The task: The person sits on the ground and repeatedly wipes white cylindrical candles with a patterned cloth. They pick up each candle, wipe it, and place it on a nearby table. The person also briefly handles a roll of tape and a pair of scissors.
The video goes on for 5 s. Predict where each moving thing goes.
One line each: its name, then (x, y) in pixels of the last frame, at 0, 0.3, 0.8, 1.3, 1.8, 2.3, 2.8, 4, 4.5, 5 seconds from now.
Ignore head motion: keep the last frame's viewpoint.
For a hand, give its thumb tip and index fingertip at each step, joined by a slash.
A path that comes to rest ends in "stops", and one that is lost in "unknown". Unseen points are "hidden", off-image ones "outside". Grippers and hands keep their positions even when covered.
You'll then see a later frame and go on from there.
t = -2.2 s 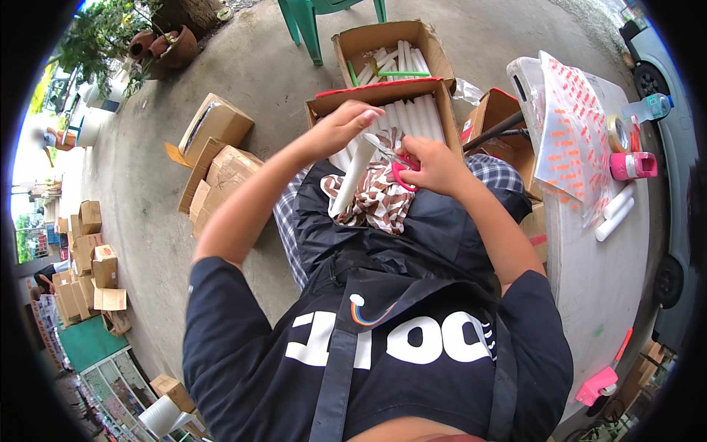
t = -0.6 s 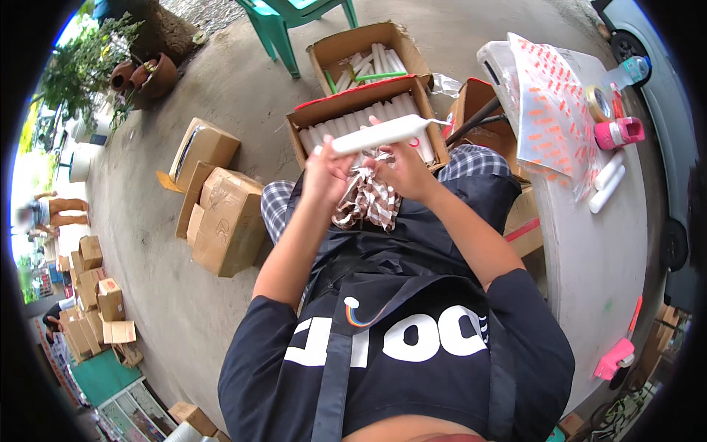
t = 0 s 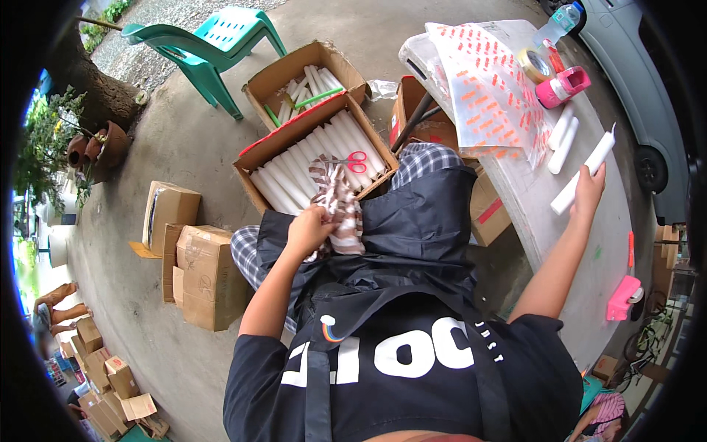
brown and white patterned cloth: (338, 208) (340, 215) (326, 219) (331, 210) (328, 158) (316, 164) (299, 167) (344, 147) (311, 197) (310, 163)
white candle: (583, 172) (572, 165) stops
white candle: hidden hidden (274, 177) (254, 186) (262, 192) (325, 182) (313, 192) (338, 190) (334, 146) (328, 200)
left hand: (337, 226)/(326, 224) (340, 243)/(342, 243) (289, 182)/(290, 178) (247, 198)/(237, 198) (279, 215)/(282, 217) (334, 208)/(325, 207) (323, 208)/(315, 206) (331, 217)/(315, 220) (331, 206)/(321, 203) (339, 231)/(335, 235)
right hand: (583, 163)/(595, 157) (582, 153)/(587, 151) (337, 233)/(329, 213) (363, 193)/(369, 188) (364, 140)/(347, 127) (334, 130)/(321, 139) (323, 138)/(302, 147) (376, 102)/(367, 111) (313, 161)/(311, 160) (332, 138)/(321, 134)

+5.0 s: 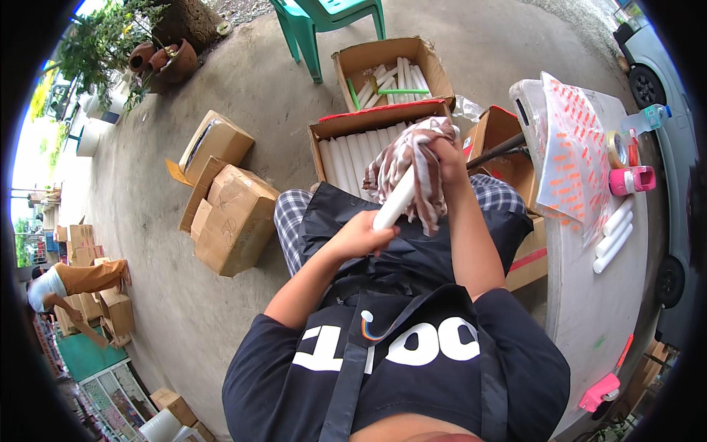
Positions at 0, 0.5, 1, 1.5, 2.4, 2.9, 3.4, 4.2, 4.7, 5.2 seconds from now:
pink-handled scissors: (430, 170) (430, 170) (430, 170) (427, 175) (425, 179) (418, 192) (418, 192) (418, 192) hidden hidden
brown and white patterned cloth: (411, 164) (388, 175) (378, 188) (404, 157) (386, 180) stops
white candle: (397, 199) (421, 151) (343, 135) (387, 204) (331, 178) (322, 186) (320, 185) (334, 179) stops
left hand: (397, 233)/(390, 235) (384, 217)/(375, 205) (369, 183)/(354, 155) (394, 217)/(396, 224) (318, 170)/(341, 161) (310, 176)/(332, 174) (307, 179)/(330, 175) (324, 172)/(345, 168) (329, 172)/(348, 167) (339, 177)/(349, 167)
right hand: (426, 143)/(416, 134) (413, 160)/(406, 150) (370, 199)/(371, 183) (432, 118)/(410, 124) (428, 177)/(432, 173) (491, 95)/(479, 84) unknown

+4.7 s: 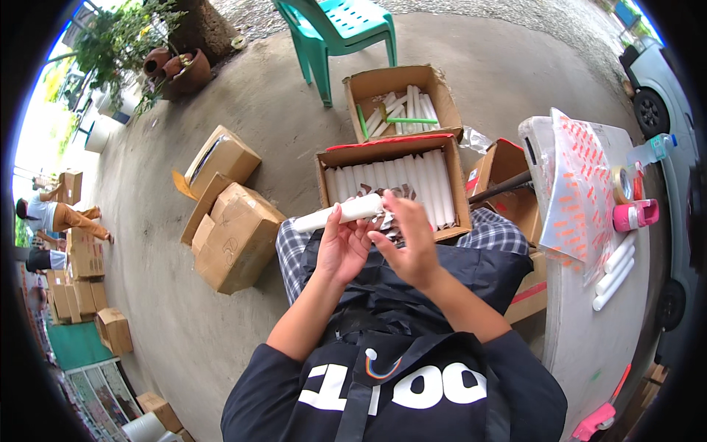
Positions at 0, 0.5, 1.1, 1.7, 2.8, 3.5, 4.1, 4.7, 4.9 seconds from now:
pink-handled scissors: hidden hidden (416, 222) (421, 207) (395, 236) (433, 226) stops
brown and white patterned cloth: (389, 215) (389, 215) (389, 215) (389, 215) (389, 215) (389, 215) (389, 215) (404, 197) (428, 194)
white candle: (338, 214) (335, 217) (324, 216) (321, 215) (338, 225) (611, 271) (618, 293) stops
white candle: hidden hidden hidden hidden hidden hidden (354, 184) (353, 180) (386, 192)
left hand: (333, 206)/(352, 201) (342, 212)/(353, 202) (326, 208)/(333, 200) (319, 203)/(332, 205) (346, 209)/(353, 212) (387, 184)/(387, 168) (359, 190)/(357, 170) (363, 194)/(353, 175) (391, 202)/(383, 179)
right hand: (379, 230)/(390, 197) (394, 227)/(397, 209) (422, 222)/(424, 214) (416, 215)/(425, 202) (399, 239)/(405, 224) (594, 280)/(599, 268) (626, 296)/(641, 292) (434, 183)/(433, 179) (455, 191)/(449, 164)

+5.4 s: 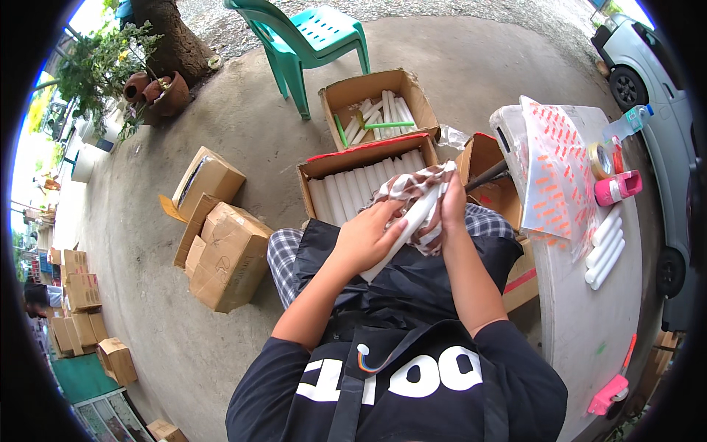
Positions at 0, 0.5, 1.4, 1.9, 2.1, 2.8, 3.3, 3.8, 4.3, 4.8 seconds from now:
brown and white patterned cloth: (415, 204) (376, 210) (402, 202) (383, 224) (401, 200) (405, 204) (376, 213) (397, 192) (418, 199) (427, 202)
white candle: (400, 234) (387, 177) (386, 228) (400, 221) (402, 240) (389, 241) (335, 215) (317, 228) (325, 239) (306, 217)
left hand: (400, 222)/(398, 206) (354, 201)/(366, 185) (366, 281)/(362, 271) (387, 272)/(381, 264) (390, 282)/(391, 269) (369, 208)/(391, 218) (289, 191)/(318, 173) (275, 207)/(299, 201) (298, 205)/(334, 214) (286, 194)/(324, 211)
right hand: (453, 167)/(430, 167) (398, 204)/(378, 193) (429, 164)/(407, 168) (392, 201)/(393, 196) (430, 167)/(421, 169) (455, 168)/(432, 162) (399, 212)/(391, 225) (451, 200)/(457, 168) (466, 182)/(441, 170) (465, 197)/(451, 178)

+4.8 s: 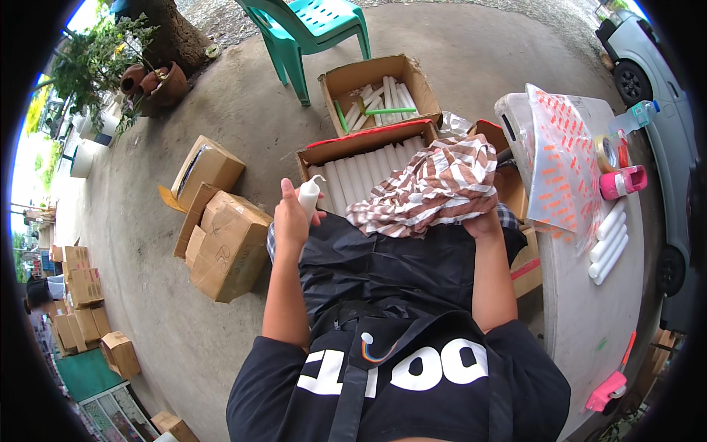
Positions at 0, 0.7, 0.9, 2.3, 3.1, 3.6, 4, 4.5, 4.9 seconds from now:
brown and white patterned cloth: (431, 190) (402, 191) (403, 202) (411, 199) (409, 209) (420, 210) (417, 203) (367, 219) (373, 216)
white candle: (307, 204) (394, 228) (412, 269) (419, 202) (351, 232) (397, 189) (392, 239) (325, 229) (325, 230)
left hand: (286, 181)/(325, 198) (381, 202)/(399, 225) (427, 239)/(421, 268) (355, 241)/(351, 212) (321, 224)/(321, 224) (386, 241)/(374, 241) (387, 262)/(376, 251) (338, 211)/(329, 206) (328, 212)/(324, 205)
right hand: (470, 186)/(456, 166) (424, 180)/(417, 178) (399, 195)/(389, 184) (451, 180)/(414, 166) (399, 214)/(395, 197) (427, 182)/(400, 173) (433, 176)/(424, 174) (365, 191)/(365, 191) (417, 204)/(419, 198)

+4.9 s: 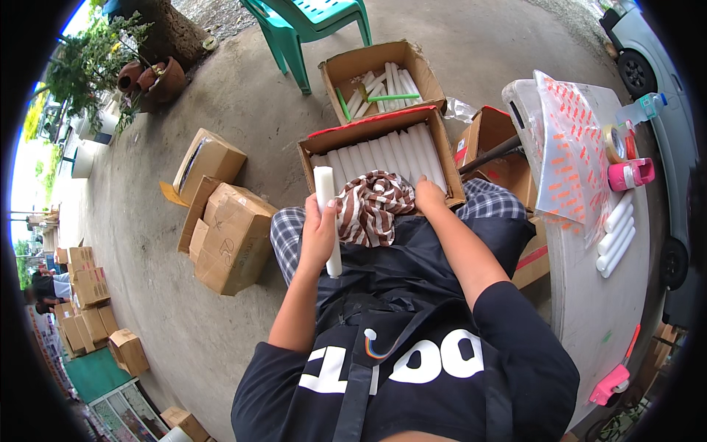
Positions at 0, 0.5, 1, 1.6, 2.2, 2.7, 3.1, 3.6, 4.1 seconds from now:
pink-handled scissors: hidden (413, 184) (413, 184) (413, 181) (423, 178) (406, 204) (410, 207) (407, 207) (417, 187)
white candle: (328, 221) (345, 224) (348, 228) (349, 228) (354, 227) (356, 222) (356, 226) stops
left hand: (331, 203)/(327, 195) (349, 204)/(347, 195) (353, 209)/(352, 201) (352, 209)/(353, 201) (358, 212)/(357, 200) (364, 212)/(364, 198) (366, 217)/(369, 205) (358, 214)/(360, 201) (348, 205)/(356, 199)
right hand: (422, 192)/(423, 186) (421, 186)/(421, 178) (417, 192)/(425, 182) (417, 186)/(425, 174) (421, 179)/(427, 170) (402, 220)/(404, 190) (409, 223)/(410, 196) (404, 219)/(407, 199) (419, 191)/(411, 176)

